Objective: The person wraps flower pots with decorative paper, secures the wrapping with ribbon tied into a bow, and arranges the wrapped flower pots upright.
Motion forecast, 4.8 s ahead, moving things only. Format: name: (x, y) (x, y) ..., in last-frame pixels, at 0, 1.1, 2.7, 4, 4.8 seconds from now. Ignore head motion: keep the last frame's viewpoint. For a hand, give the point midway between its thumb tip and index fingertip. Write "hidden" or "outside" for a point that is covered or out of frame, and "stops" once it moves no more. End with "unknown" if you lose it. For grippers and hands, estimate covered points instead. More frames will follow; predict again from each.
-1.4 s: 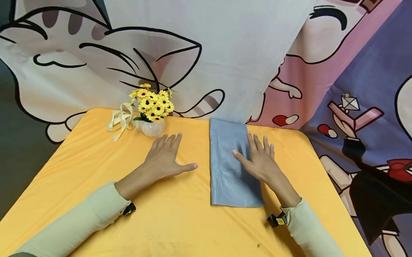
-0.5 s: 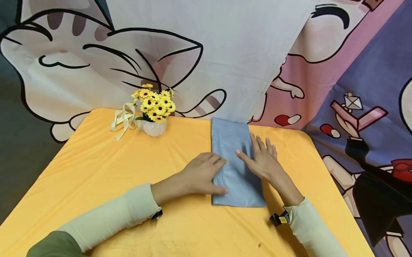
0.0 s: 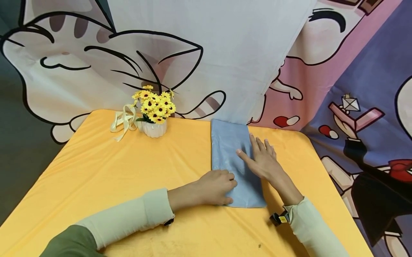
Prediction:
blue wrapping paper: (234, 165) (234, 165) (235, 162) (233, 163) (211, 158)
left hand: (231, 196) (233, 199) (227, 195) (219, 189) (175, 198)
right hand: (245, 142) (247, 143) (253, 154) unknown

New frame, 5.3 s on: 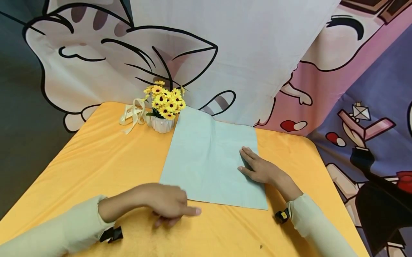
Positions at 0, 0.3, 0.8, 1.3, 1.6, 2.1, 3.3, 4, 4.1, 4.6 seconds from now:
white pot of yellow flowers: (164, 110) (164, 110) (164, 110) (164, 110) (164, 110) (165, 110) (165, 110) (161, 103) (164, 103) (195, 119)
left hand: (186, 214) (196, 167) (191, 159) (192, 157) (189, 148) (162, 128) (160, 116) (161, 113) (164, 113) (188, 126)

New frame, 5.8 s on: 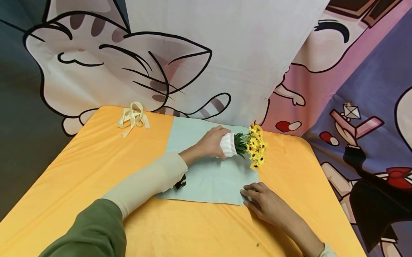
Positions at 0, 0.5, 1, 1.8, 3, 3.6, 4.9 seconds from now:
white pot of yellow flowers: (241, 145) (246, 154) (248, 155) (246, 154) (242, 152) stops
left hand: (228, 144) (235, 151) (237, 152) (227, 139) (173, 144) (173, 134) unknown
right hand: (243, 198) (242, 198) (242, 198) (242, 197) (231, 149) stops

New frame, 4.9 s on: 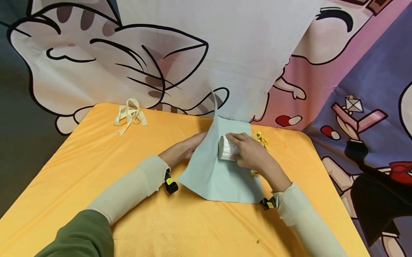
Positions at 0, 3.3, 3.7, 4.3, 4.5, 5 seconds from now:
blue wrapping paper: hidden (238, 157) (238, 158) (237, 162) stops
white pot of yellow flowers: (239, 148) (262, 151) (262, 151) (262, 151) (262, 151) (260, 145)
right hand: (229, 146) (257, 172) unknown

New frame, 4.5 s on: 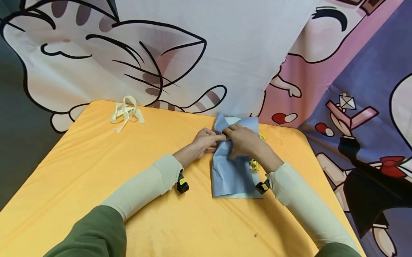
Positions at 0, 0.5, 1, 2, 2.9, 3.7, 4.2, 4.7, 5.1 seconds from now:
blue wrapping paper: (235, 160) (235, 162) (235, 163) (234, 163) (234, 149) (236, 148) (232, 139) stops
white pot of yellow flowers: (256, 163) (260, 141) (261, 142) (263, 146) (261, 148) (258, 145) (242, 125) (236, 120) (234, 119)
left hand: (221, 136) (220, 136) (222, 137) (232, 127) (233, 134) (228, 135) (222, 138) (222, 142) (221, 141)
right hand: (225, 147) (224, 146) (225, 142) (228, 146) (232, 162) (226, 166) (228, 160) (234, 150) (235, 150)

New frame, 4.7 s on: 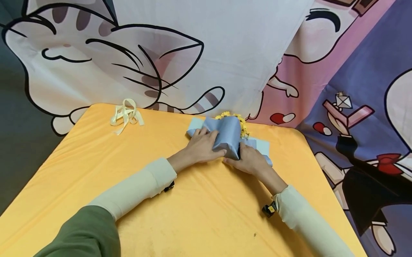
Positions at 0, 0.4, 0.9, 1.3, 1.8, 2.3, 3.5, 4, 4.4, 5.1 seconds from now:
blue wrapping paper: (229, 140) (228, 140) (228, 140) (225, 138) (207, 135) (195, 134) (195, 135) (193, 137) stops
white pot of yellow flowers: (234, 121) (232, 119) (231, 118) (227, 117) (208, 113) (195, 111) (197, 111) stops
left hand: (221, 142) (220, 141) (220, 142) (217, 141) (199, 138) (187, 138) (188, 138) (189, 138) (188, 141) (164, 123)
right hand: (232, 150) (234, 150) (234, 148) (231, 146) (215, 142) (203, 140) (197, 126) (190, 126) (189, 132) (190, 133)

